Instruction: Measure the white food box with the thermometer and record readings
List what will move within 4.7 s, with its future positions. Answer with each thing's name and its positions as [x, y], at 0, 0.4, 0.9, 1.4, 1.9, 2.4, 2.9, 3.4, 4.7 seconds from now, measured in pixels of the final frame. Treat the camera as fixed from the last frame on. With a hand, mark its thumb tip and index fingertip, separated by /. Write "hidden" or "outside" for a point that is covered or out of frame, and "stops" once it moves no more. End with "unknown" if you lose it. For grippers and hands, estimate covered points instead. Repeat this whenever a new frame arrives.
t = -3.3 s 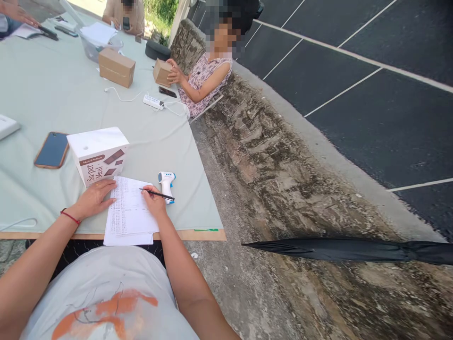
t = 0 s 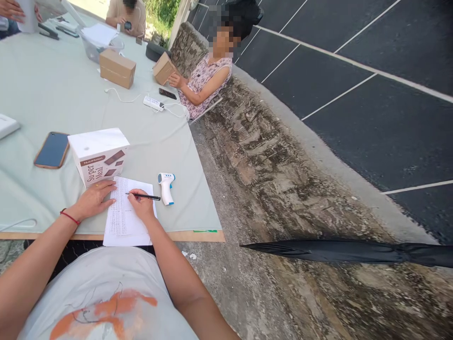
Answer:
left hand: [115, 200]/[117, 189] [115, 200]/[118, 190] [116, 200]/[117, 190] [116, 200]/[118, 190] [115, 200]/[118, 190] [115, 200]/[117, 190] [116, 200]/[117, 190] [116, 200]/[117, 190] [110, 192]/[113, 182]

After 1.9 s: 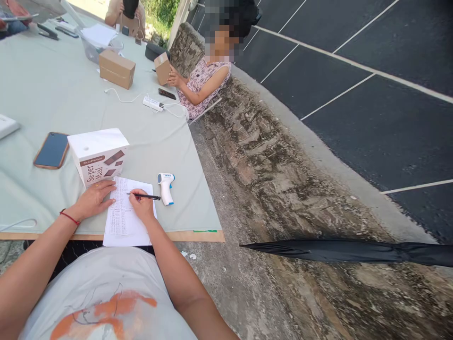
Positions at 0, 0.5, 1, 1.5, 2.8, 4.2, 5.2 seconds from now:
black pen: [144, 195] [144, 196] [145, 195] [145, 196] [148, 196] [131, 199] [134, 198]
left hand: [115, 200]/[117, 190] [115, 200]/[117, 190] [115, 200]/[117, 190] [115, 200]/[117, 190] [109, 192]/[113, 182] [98, 181]/[82, 157] [97, 180]/[83, 159]
right hand: [131, 195]/[129, 195] [131, 195]/[129, 195] [132, 195]/[130, 194] [132, 195]/[130, 195] [134, 194]/[132, 194] [145, 198]/[138, 194] [161, 194]/[166, 185]

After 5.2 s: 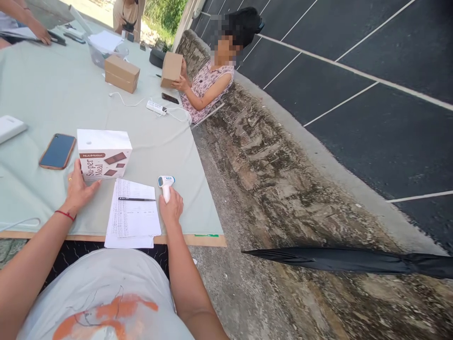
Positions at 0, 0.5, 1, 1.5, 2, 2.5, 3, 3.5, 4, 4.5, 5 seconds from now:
white Super Meal food box: [104, 155] [106, 156] [108, 156] [108, 157] [107, 157] [100, 154] [114, 162] stops
white and blue infrared thermometer: [166, 187] [163, 187] [150, 187] [149, 187] [150, 187] [149, 188] [162, 182] [126, 188] stops
right hand: [163, 196]/[168, 187] [163, 195]/[165, 189] [150, 197]/[153, 190] [150, 198]/[153, 190] [150, 198]/[153, 190] [150, 197]/[153, 190] [159, 192]/[163, 186] [126, 200]/[129, 188] [124, 197]/[123, 198] stops

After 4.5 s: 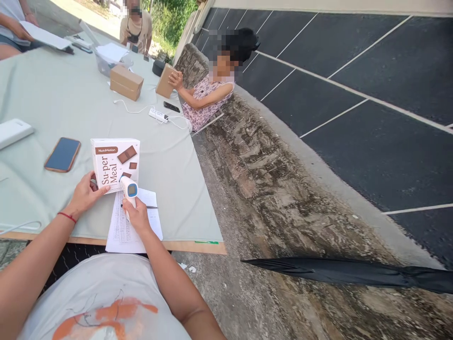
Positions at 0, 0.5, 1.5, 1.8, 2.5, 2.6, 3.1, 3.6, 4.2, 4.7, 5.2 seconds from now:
white Super Meal food box: [115, 165] [116, 165] [111, 162] [109, 161] [112, 163] [113, 164] [114, 165] [112, 164] [108, 159] [99, 156] [99, 154]
white and blue infrared thermometer: [130, 192] [129, 192] [135, 191] [135, 192] [133, 193] [133, 194] [134, 196] [139, 194] [163, 187] [172, 195] [175, 199]
black pen: [152, 207] [152, 207] [152, 207] [152, 207] [152, 207] [152, 207] [152, 207] [152, 207] [152, 207] [152, 207] [147, 192]
left hand: [111, 186]/[102, 175] [112, 189]/[102, 174] [107, 186]/[100, 170] [103, 179]/[95, 166] [105, 183]/[97, 168] [105, 183]/[97, 169] [107, 184]/[99, 170] [105, 183]/[97, 168] [100, 181]/[82, 160] [90, 178]/[75, 164] [111, 197]/[115, 193]
right hand: [124, 199]/[124, 204] [124, 200]/[125, 204] [125, 200]/[127, 205] [126, 199]/[128, 206] [126, 203]/[128, 209] [127, 204]/[128, 209] [128, 205]/[129, 212] [131, 203]/[131, 207] [150, 199]/[149, 196] [171, 203]/[173, 197] [151, 202]/[149, 202]

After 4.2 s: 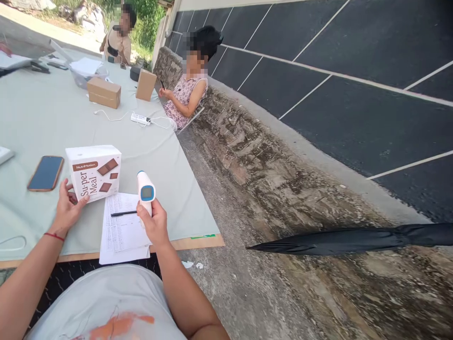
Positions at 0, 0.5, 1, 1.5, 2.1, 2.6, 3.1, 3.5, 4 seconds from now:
white Super Meal food box: [94, 173] [83, 171] stops
white and blue infrared thermometer: [146, 193] [164, 197] [166, 201] stops
black pen: [126, 213] [126, 213] [128, 200] [135, 209] stops
left hand: [89, 196]/[68, 177] [78, 194]/[61, 183] [103, 209]/[107, 205] [110, 217]/[117, 212] stops
right hand: [137, 206]/[138, 203] [164, 205]/[166, 199] [144, 208]/[142, 208] [128, 210]/[129, 211] stops

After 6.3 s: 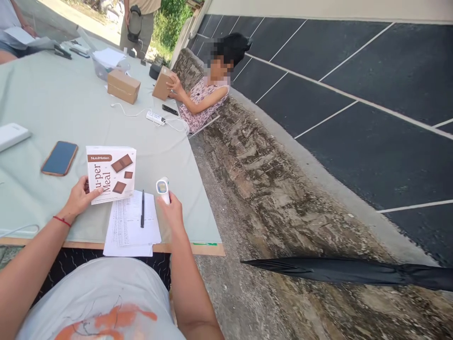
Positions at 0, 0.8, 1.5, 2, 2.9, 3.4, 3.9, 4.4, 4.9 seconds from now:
white Super Meal food box: [111, 174] [111, 174] [111, 174] [111, 173] [80, 157] [88, 160] stops
white and blue infrared thermometer: [163, 190] [123, 196] [124, 198] [124, 198] [150, 197] [172, 198] [175, 203] stops
black pen: [142, 209] [142, 209] [142, 209] [142, 209] [142, 209] [142, 209] [148, 215] [157, 205] [154, 205]
left hand: [104, 188]/[96, 178] [105, 186]/[101, 176] [104, 186]/[101, 176] [104, 186]/[101, 175] [90, 179]/[70, 167] [97, 191]/[87, 172] [114, 204]/[118, 198] [115, 205]/[118, 199] [115, 207]/[121, 203]
right hand: [158, 197]/[159, 198] [115, 205]/[115, 208] [115, 206]/[116, 208] [115, 206]/[115, 209] [139, 207]/[138, 206] [170, 204]/[174, 198] [145, 201]/[141, 192] [144, 194]/[137, 194] [138, 202]/[139, 203]

